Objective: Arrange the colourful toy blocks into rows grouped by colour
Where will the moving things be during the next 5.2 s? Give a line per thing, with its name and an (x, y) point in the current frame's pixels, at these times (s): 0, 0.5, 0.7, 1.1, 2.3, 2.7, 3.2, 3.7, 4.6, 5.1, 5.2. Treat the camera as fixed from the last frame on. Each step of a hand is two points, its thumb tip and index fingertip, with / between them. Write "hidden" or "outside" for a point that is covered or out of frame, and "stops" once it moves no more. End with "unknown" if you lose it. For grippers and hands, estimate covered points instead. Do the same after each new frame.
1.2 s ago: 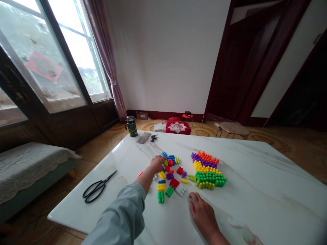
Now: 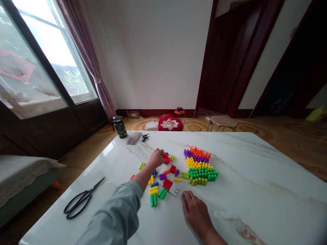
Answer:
olive green toy block: (185, 176) (185, 176) (185, 176) (185, 176) (185, 176) (185, 176) (185, 173) (181, 196) (215, 188) (210, 183) (208, 183)
bunch of olive green toy blocks: (172, 158) (170, 160) (169, 161) (166, 164) (168, 193) hidden hidden hidden (173, 196) stops
left hand: (163, 159)/(165, 156) (177, 159)/(175, 155) (176, 162)/(175, 157) (171, 159)/(170, 161) (174, 186)/(174, 195) (181, 178)/(182, 174) (181, 174)/(184, 174) unknown
right hand: (186, 199)/(183, 199) (187, 201)/(183, 199) (187, 201)/(184, 200) (186, 200)/(183, 200) (185, 200)/(183, 193) (186, 200)/(183, 199) (186, 200)/(183, 195) (185, 199)/(182, 194) (219, 186)/(214, 184) (213, 184)/(214, 180) (213, 184)/(213, 180)

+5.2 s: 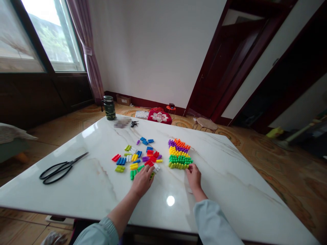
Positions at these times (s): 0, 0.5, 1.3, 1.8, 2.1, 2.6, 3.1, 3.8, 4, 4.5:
bunch of olive green toy blocks: (152, 175) (152, 175) hidden hidden hidden hidden (150, 175) (159, 174) (155, 176) (154, 180)
small olive green toy block: hidden hidden (154, 180) (195, 171) (191, 167) stops
left hand: (153, 174)/(155, 168) (152, 175)/(154, 166) (151, 175)/(153, 165) (153, 174)/(154, 165) (153, 174)/(154, 165) (153, 174)/(154, 165) (150, 166)/(154, 163) (152, 168)/(152, 163) (155, 171)/(153, 163) (150, 179)/(154, 176)
right hand: (187, 168)/(188, 166) (163, 175)/(162, 171) (158, 183)/(156, 179) (197, 172)/(198, 170) (193, 168)/(193, 165) (174, 173)/(175, 170) (154, 178)/(158, 167) (163, 176)/(163, 173) (165, 176)/(165, 172) (156, 181)/(151, 175)

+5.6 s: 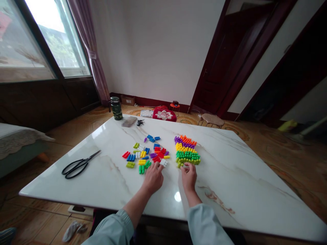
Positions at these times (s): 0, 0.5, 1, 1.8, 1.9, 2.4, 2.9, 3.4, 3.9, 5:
small olive green toy block: hidden hidden hidden hidden (162, 173) (193, 170) (191, 163) stops
left hand: (160, 174)/(164, 170) (160, 173)/(164, 169) (160, 174)/(164, 170) (161, 175)/(166, 163) (161, 175)/(166, 163) (166, 177)/(165, 163) (166, 177)/(165, 162) (166, 178)/(166, 163) (162, 170)/(165, 159) (143, 151)/(145, 145)
right hand: (183, 166)/(184, 165) (178, 170)/(176, 165) (179, 170)/(179, 165) (162, 172)/(162, 171) (163, 174)/(161, 172) (194, 170)/(194, 168) (192, 165)/(192, 163) (173, 170)/(172, 172) (171, 169)/(170, 170) (171, 169)/(170, 169)

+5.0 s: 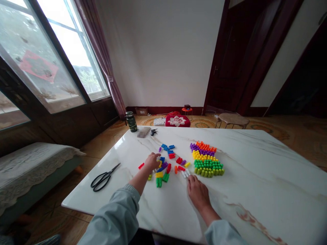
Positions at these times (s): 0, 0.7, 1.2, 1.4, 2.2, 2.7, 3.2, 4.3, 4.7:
white toy block: (185, 174) (185, 174) (185, 174) (185, 174) (185, 174) (181, 172) (187, 185) (211, 177) (211, 176)
small white toy block: hidden hidden (187, 178) (196, 179) (202, 176) stops
left hand: (159, 162)/(161, 155) (176, 171)/(175, 165) (185, 186)/(186, 175) (185, 186)/(185, 175) (185, 186)/(187, 177) (178, 180)/(180, 178) stops
right hand: (190, 181)/(189, 182) (187, 181)/(188, 170) (188, 181)/(187, 173) (197, 180)/(200, 175) (202, 180)/(199, 181) (184, 176)/(179, 168) (191, 185)/(187, 184) (215, 179)/(215, 176) (215, 178)/(216, 175)

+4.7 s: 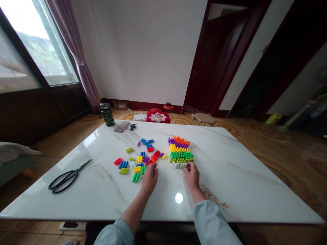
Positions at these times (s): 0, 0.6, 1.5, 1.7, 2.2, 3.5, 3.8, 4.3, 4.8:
small white toy block: (132, 164) (132, 164) (155, 170) (161, 171) (161, 172) (190, 164) stops
left hand: (156, 170)/(158, 167) (154, 171)/(159, 169) (149, 162)/(150, 159) (162, 172)/(163, 170) (161, 173)/(163, 171) (162, 176)/(163, 168) (160, 178)/(163, 168) (145, 161)/(149, 156) (157, 171)/(156, 159)
right hand: (186, 167)/(187, 164) (165, 172)/(164, 171) (159, 174)/(162, 165) (161, 174)/(160, 168) (163, 173)/(159, 167) (193, 167)/(193, 165) (169, 173)/(167, 175) stops

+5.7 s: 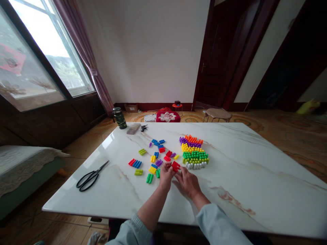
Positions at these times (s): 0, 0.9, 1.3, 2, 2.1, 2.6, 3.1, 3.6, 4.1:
red toy block: (176, 167) (187, 172) (192, 170) (190, 169) stops
red toy block: (132, 162) (132, 162) (132, 162) (132, 162) (132, 162) (132, 162) (141, 161) (151, 160) (178, 179)
left hand: (173, 164)/(173, 163) (174, 175)/(176, 168) (173, 175)/(176, 168) (174, 175)/(176, 168) (174, 175)/(176, 168) (174, 176)/(178, 172) (132, 168)/(137, 160) (151, 163)/(157, 159) (171, 157)/(172, 153)
right hand: (176, 174)/(178, 169) (190, 172)/(186, 170) (197, 173)/(197, 172) (194, 169)/(196, 170) (192, 170)/(194, 174) (185, 176)/(183, 178) stops

